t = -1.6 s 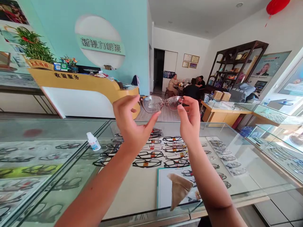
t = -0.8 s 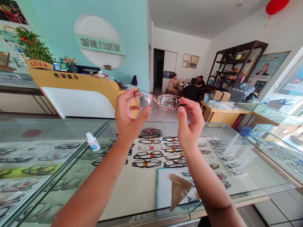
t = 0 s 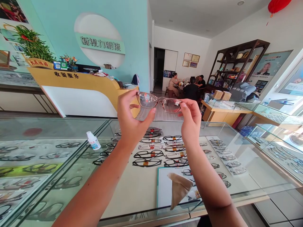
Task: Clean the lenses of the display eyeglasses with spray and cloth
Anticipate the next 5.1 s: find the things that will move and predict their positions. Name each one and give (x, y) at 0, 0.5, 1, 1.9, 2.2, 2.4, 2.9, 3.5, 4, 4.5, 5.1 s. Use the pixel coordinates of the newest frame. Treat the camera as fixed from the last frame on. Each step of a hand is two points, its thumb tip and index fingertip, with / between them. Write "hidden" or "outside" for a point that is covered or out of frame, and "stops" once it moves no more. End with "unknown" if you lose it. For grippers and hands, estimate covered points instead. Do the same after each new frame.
pink translucent eyeglasses: (160, 102) (159, 105) (160, 109) (163, 113) (165, 111) (166, 109) (163, 110) (178, 124) (177, 130) (177, 132) (174, 134)
left hand: (155, 111)/(138, 90) (156, 111)/(143, 93) (161, 117)/(159, 100) (160, 116)/(154, 97) (154, 113)/(151, 99) (160, 114)/(161, 118) (165, 112)/(164, 113) (174, 128)/(173, 126) (175, 132)/(173, 130) (176, 135)/(173, 131) (151, 147)/(154, 146)
right hand: (183, 103)/(180, 103) (181, 106)/(177, 104) (169, 114)/(166, 116) (167, 113)/(166, 119) (168, 111)/(168, 116) (170, 110)/(169, 114) (166, 117)/(161, 117) (200, 129)/(203, 133) (196, 132)/(197, 134) stops

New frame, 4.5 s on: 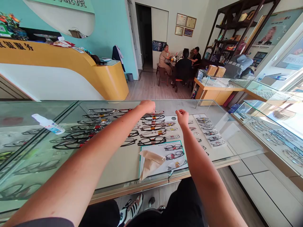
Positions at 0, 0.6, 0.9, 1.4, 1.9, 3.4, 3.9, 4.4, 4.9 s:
pink translucent eyeglasses: (158, 112) (150, 114) stops
black eyeglasses with yellow tag: (127, 143) (127, 143) (127, 143) (129, 144) (126, 121) (124, 121) (122, 119) (132, 128) (134, 125)
left hand: (156, 115)/(154, 112) (118, 129)/(124, 128) (120, 136)/(125, 136) (121, 145)/(123, 145) (112, 127)/(113, 127) (115, 126)/(115, 127) (113, 123)/(115, 122) (126, 135)/(125, 133) (120, 128)/(119, 127)
right hand: (176, 112)/(177, 115) (178, 112)/(177, 115) (179, 112)/(178, 115) (179, 113)/(179, 116) (166, 111)/(169, 106) (122, 133)/(126, 135) (146, 112)/(148, 109) (126, 129)/(131, 133) (134, 126)/(139, 117)

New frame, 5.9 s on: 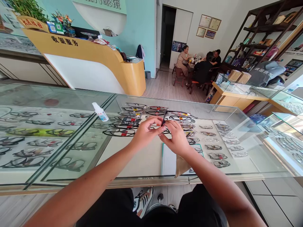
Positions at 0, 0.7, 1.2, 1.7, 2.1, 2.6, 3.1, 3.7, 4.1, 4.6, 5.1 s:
black eyeglasses with yellow tag: (164, 120) (172, 117) (178, 113) (184, 109) (183, 110) (167, 119) (162, 127) (168, 121) (170, 120) (174, 118) (175, 117)
small white spray bottle: (100, 112) hidden hidden (100, 104) (146, 115) (145, 126) (149, 125) (154, 130) (148, 124) (98, 103) (101, 107)
left hand: (166, 129)/(161, 128) (107, 100)/(108, 97) unknown
right hand: (159, 133)/(159, 127) (164, 129)/(164, 126) (171, 123)/(168, 118) (179, 119)/(176, 112) (176, 120)/(172, 116) (165, 130)/(159, 125) (162, 134)/(153, 135) (168, 126)/(159, 125) (169, 125)/(162, 125) (173, 122)/(166, 123) (176, 121)/(167, 120)

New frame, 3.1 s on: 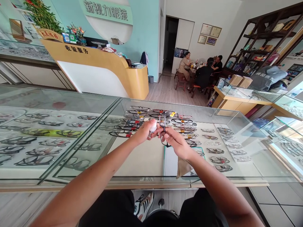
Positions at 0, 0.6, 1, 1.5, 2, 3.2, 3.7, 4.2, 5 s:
black eyeglasses with yellow tag: (165, 128) (170, 122) (172, 122) (176, 120) (177, 119) (191, 111) (190, 111) stops
small white spray bottle: (153, 127) (157, 131) (152, 125) (105, 106) (108, 109) (112, 114) stops
beige cleaning cloth: (183, 167) (183, 167) (183, 167) (183, 167) (183, 167) (183, 167) (186, 165) (181, 170) (170, 155)
left hand: (157, 118)/(155, 133) (162, 125)/(158, 138) (153, 118)/(154, 131) (111, 102)/(112, 105) (114, 105)/(112, 107) (177, 150)/(180, 153) (185, 165)/(190, 166) (179, 166)/(182, 164) (174, 139)/(174, 140)
right hand: (165, 135)/(156, 136) (171, 128)/(162, 127) (172, 126)/(165, 126) (175, 124)/(168, 124) (178, 123)/(170, 122) (190, 113)/(184, 112) (190, 113)/(182, 112) (190, 113)/(182, 113) (188, 115)/(181, 115)

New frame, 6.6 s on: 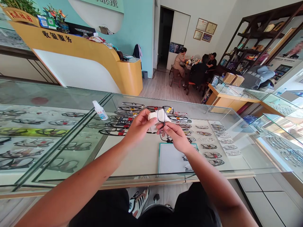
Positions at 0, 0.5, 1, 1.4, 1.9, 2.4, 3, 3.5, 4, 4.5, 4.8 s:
black eyeglasses with yellow tag: (163, 124) (164, 126) (163, 126) (163, 126) (162, 129) (162, 127) (161, 129) (160, 130) (162, 127) stops
beige cleaning cloth: (158, 119) (161, 118) (165, 120) (165, 119) (162, 122) (164, 121) (162, 122) (161, 125) (161, 122) stops
left hand: (158, 119)/(150, 121) (159, 119)/(154, 120) (162, 124)/(161, 127) (156, 116)/(157, 122) (161, 129)/(158, 128) (159, 124)/(158, 125) (162, 128)/(159, 126) (157, 121)/(157, 126) (160, 127)/(160, 122) (158, 122)/(159, 127) (161, 125)/(159, 127)
right hand: (164, 126)/(157, 131) (162, 128)/(156, 133) (162, 128)/(159, 138) (163, 129)/(156, 135) (161, 133)/(154, 141) (163, 130)/(156, 138) (161, 131)/(155, 140) (159, 133)/(155, 143) (163, 129)/(157, 138) stops

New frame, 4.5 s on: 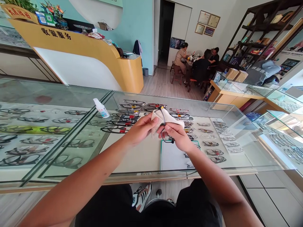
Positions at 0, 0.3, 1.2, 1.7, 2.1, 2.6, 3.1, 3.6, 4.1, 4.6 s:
black eyeglasses with yellow tag: (164, 124) (164, 125) (162, 125) (164, 125) (162, 125) (165, 123) (163, 125) (164, 123) (175, 116) (169, 118)
beige cleaning cloth: (163, 119) (163, 119) (161, 120) (162, 118) (157, 122) (159, 120) (158, 120) (160, 120) (160, 129) (162, 133)
left hand: (159, 119)/(160, 124) (162, 123)/(160, 124) (156, 115)/(156, 122) (163, 123)/(162, 120) (159, 118)/(156, 123) (159, 120)/(159, 120) (162, 121)/(158, 122) (152, 112)/(155, 119) (163, 121)/(164, 127) (167, 124)/(169, 126)
right hand: (164, 126)/(159, 136) (163, 127)/(158, 137) (162, 128)/(156, 137) (164, 126)/(158, 136) (162, 128)/(156, 139) (166, 124)/(160, 135) (163, 127)/(157, 139) (166, 125)/(159, 136) (179, 118)/(168, 123) (170, 123)/(159, 127)

